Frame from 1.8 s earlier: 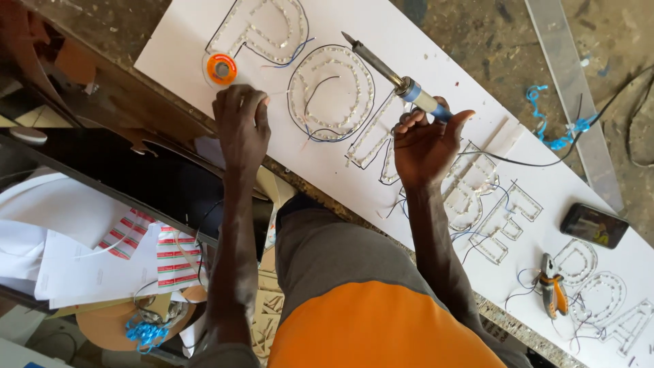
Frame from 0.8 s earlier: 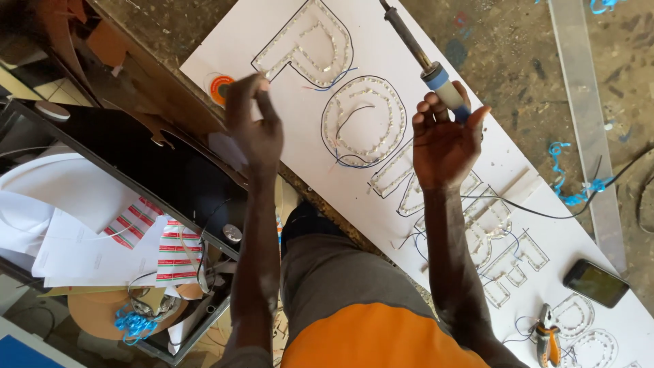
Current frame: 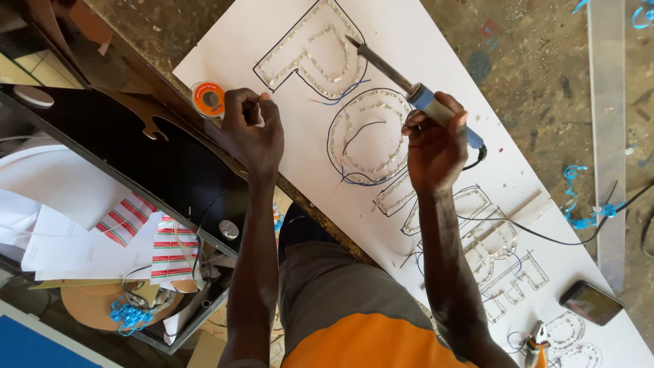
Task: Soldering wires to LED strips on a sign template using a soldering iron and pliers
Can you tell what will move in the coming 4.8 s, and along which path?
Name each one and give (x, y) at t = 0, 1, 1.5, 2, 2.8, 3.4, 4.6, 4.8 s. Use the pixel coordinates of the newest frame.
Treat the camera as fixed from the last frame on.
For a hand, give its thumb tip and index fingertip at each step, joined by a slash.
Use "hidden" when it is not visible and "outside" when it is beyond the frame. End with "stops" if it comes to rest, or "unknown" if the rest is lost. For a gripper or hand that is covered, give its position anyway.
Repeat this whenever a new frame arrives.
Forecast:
blue soldering iron: (421, 97) (426, 129) (432, 135) (436, 135) (429, 70) (371, 48) stops
left hand: (260, 94)/(259, 99) (267, 83)/(264, 77) (270, 88)/(262, 76) (257, 88)/(257, 81) (278, 87)/(278, 94) stops
right hand: (463, 116)/(441, 96) (463, 143)/(443, 127) (468, 145)/(447, 133) (475, 148)/(451, 134) (468, 61)/(453, 66) (401, 30)/(382, 45) stops

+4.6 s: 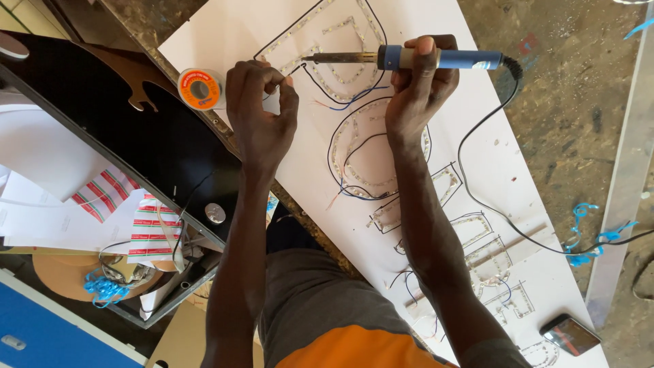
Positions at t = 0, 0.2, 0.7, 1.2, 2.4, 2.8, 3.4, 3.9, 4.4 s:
right hand: (430, 41)/(407, 54) (431, 42)/(407, 53) (429, 42)/(405, 54) (430, 42)/(407, 53) (428, 44)/(406, 53) (426, 44)/(404, 53) (428, 45)/(404, 54) (430, 43)/(407, 54) (446, 42)/(418, 50)

